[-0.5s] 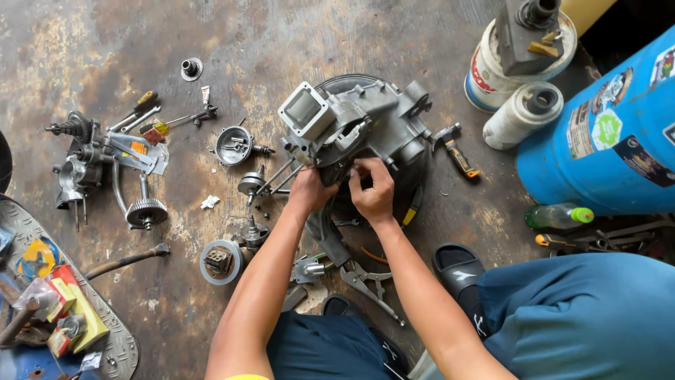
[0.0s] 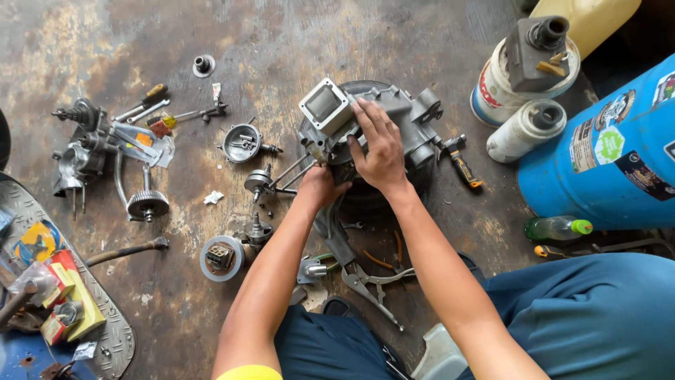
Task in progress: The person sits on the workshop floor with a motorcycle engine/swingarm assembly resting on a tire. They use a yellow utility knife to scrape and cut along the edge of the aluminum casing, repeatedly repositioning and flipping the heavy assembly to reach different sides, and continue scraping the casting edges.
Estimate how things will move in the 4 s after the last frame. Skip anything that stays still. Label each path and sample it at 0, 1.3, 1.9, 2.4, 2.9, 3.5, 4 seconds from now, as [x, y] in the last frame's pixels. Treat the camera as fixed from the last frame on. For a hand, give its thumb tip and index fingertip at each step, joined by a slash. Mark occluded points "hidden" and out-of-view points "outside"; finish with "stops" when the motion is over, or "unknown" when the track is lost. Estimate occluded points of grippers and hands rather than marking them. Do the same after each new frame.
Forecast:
thin metal scraper blade: hidden hidden [370, 152] [368, 182] [369, 180] [361, 185] [361, 180]
left hand: [350, 186]/[327, 172] [336, 146]/[325, 119] [298, 110]/[269, 98] [289, 107]/[262, 100] stops
right hand: [347, 136]/[351, 103] [349, 132]/[349, 147] [402, 157]/[385, 157] [382, 190]/[376, 193] [386, 182]/[378, 183] [360, 188]/[364, 188] [356, 181]/[362, 182]

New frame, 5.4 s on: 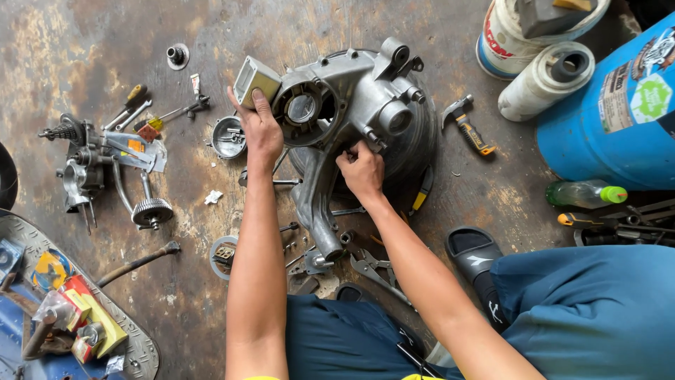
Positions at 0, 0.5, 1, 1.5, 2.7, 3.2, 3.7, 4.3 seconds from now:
right hand: [345, 154]/[351, 153] [340, 150]/[347, 149] [345, 155]/[351, 152] [345, 167]/[354, 158] [344, 142]/[365, 133] [350, 146]/[356, 140] [340, 145]/[350, 133] [342, 153]/[353, 130]

